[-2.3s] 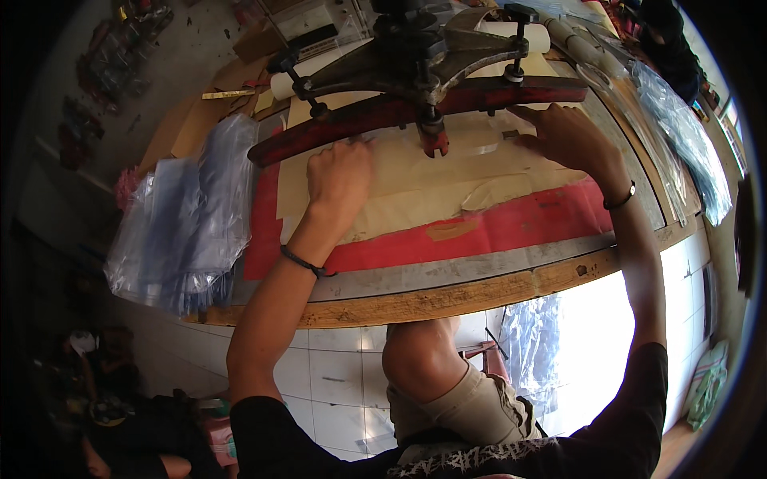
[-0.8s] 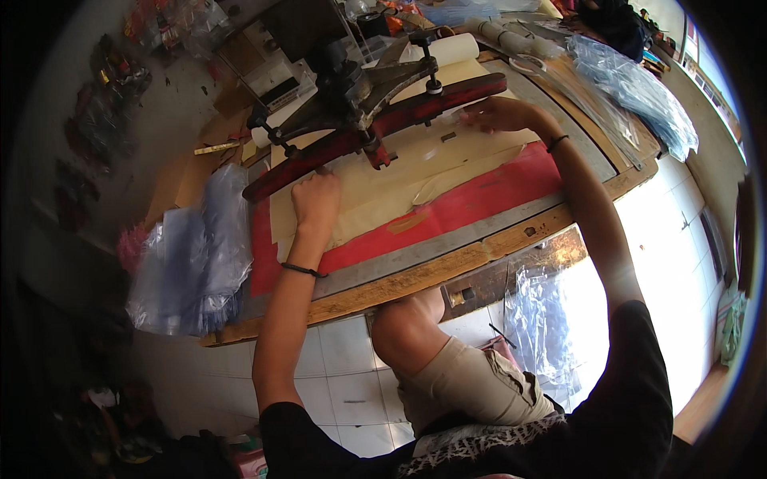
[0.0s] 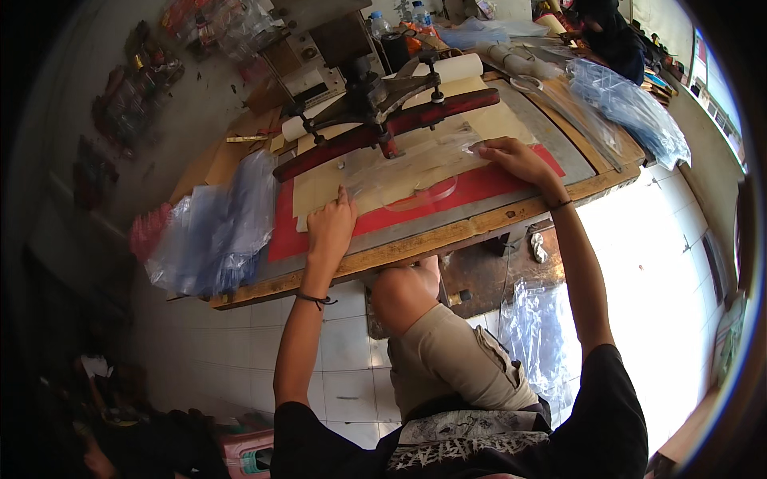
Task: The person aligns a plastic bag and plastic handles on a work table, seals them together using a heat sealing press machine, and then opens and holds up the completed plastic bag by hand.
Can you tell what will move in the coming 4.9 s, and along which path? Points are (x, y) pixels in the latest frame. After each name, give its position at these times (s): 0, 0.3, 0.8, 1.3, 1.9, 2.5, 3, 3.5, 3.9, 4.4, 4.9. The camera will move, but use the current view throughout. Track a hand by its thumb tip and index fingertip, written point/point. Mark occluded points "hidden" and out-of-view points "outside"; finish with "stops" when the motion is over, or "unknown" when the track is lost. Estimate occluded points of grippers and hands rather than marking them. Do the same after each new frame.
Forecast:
clear plastic bag with handles: (413, 168) (419, 170) (412, 160) (422, 165) (429, 163) (437, 172) (425, 249) (423, 284) (455, 356) (429, 339) (429, 307)
left hand: (349, 203)/(340, 188) (355, 215)/(346, 198) (351, 185)/(345, 172) (358, 207)/(350, 187) (369, 163)/(384, 164) (380, 200)/(389, 188) (337, 286)/(346, 260) (321, 291)/(321, 237) (387, 312)/(353, 241) (266, 314)/(252, 237) (323, 304)/(301, 242)
right hand: (482, 150)/(473, 149) (493, 165)/(495, 170) (483, 148)/(478, 150) (491, 151)/(487, 150) (496, 143)/(491, 145) (515, 170)/(510, 176) (515, 350)/(511, 352) (493, 318)/(492, 314) (394, 290)/(402, 216) (509, 171)/(496, 152) (509, 173)/(505, 168)

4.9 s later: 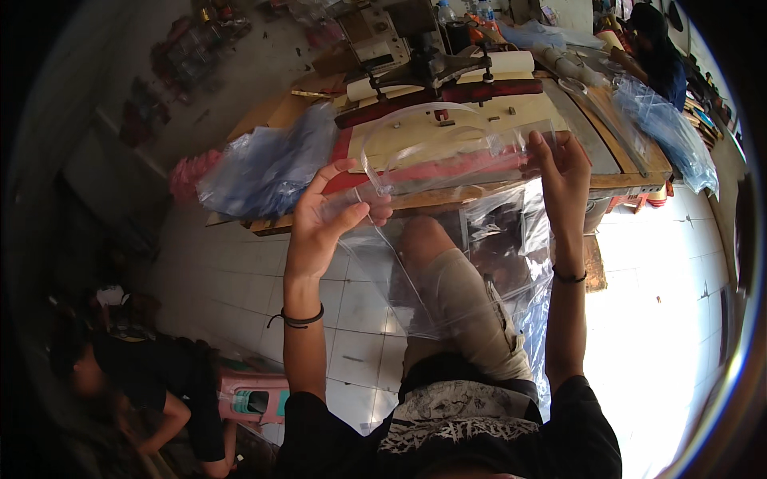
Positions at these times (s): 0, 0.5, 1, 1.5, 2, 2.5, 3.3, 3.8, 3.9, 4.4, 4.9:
clear plastic bag with handles: (453, 234) (459, 213) (456, 207) (455, 210) (456, 212) (457, 211) (455, 210) stops
left hand: (366, 206)/(357, 162) (393, 158)/(398, 153) (390, 164)/(391, 160) (396, 165)/(396, 163) (403, 173)/(399, 163) (399, 166)/(405, 163) (393, 163)/(404, 163) (390, 162)/(397, 162) (389, 162)/(396, 161) (387, 160)/(400, 160) (381, 162)/(392, 160)
right hand: (533, 136)/(533, 136) (512, 141)/(514, 140) (502, 152)/(503, 146) (506, 149)/(503, 147) (509, 147)/(507, 139) (512, 152)/(507, 135) (511, 151)/(507, 133) (511, 150)/(512, 131) (511, 149)/(513, 130) (518, 145)/(525, 127) (516, 145)/(524, 127)

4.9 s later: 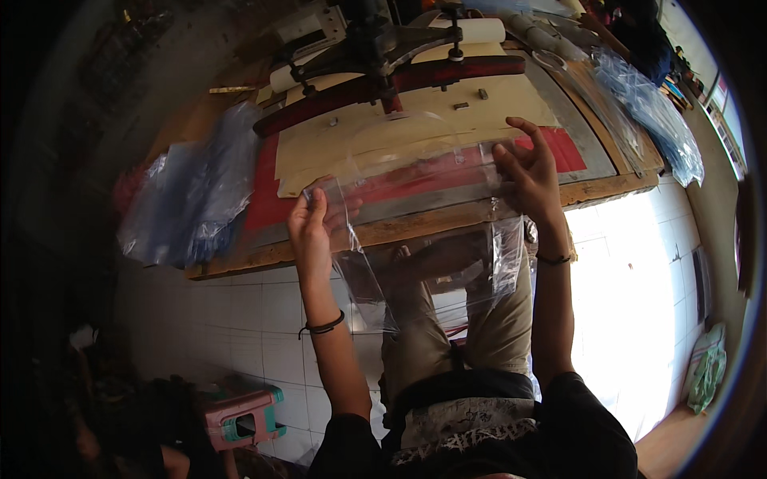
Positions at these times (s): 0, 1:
left hand: (315, 186)/(330, 177) (333, 194)/(340, 192)
right hand: (497, 148)/(505, 120) (481, 160)/(481, 143)

